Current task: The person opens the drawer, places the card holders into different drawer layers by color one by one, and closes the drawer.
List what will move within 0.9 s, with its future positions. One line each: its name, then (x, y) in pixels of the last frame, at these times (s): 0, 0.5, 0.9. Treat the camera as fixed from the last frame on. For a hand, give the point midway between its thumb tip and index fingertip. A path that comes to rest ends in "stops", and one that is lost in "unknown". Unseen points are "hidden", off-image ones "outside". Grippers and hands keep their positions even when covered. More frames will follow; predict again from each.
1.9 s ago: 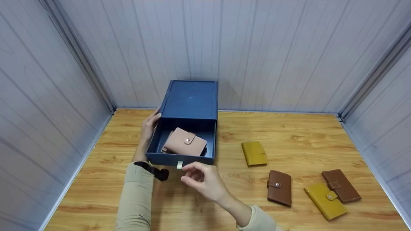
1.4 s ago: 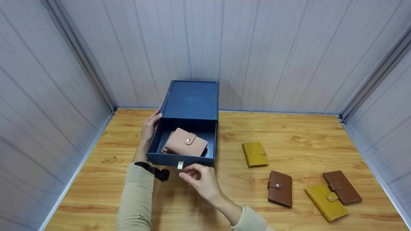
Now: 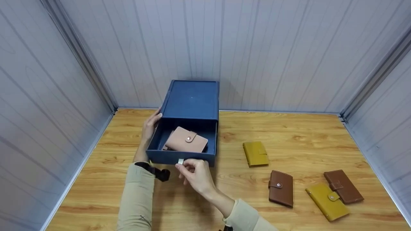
blue plastic drawer with pull tab: (183, 144) (184, 140) (187, 136)
right hand: (175, 168) (177, 161) (180, 153)

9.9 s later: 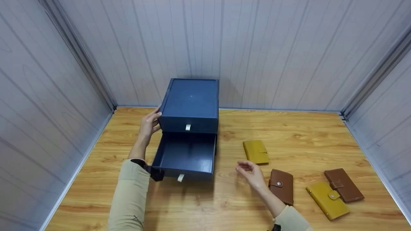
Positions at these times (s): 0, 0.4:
right hand: (235, 164) (247, 150)

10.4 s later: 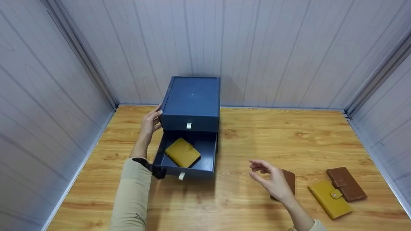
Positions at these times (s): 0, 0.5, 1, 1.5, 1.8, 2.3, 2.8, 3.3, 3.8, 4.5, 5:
yellow card holder with snap button: (330, 199) (330, 199) (330, 199) (330, 199) (330, 199) (329, 198) (329, 197) (329, 197) (328, 196) (322, 190) (310, 183)
right hand: (247, 166) (267, 170) (290, 176) (307, 181) (316, 182) (324, 187) (324, 188) (322, 191) (323, 191) (317, 186) (306, 181)

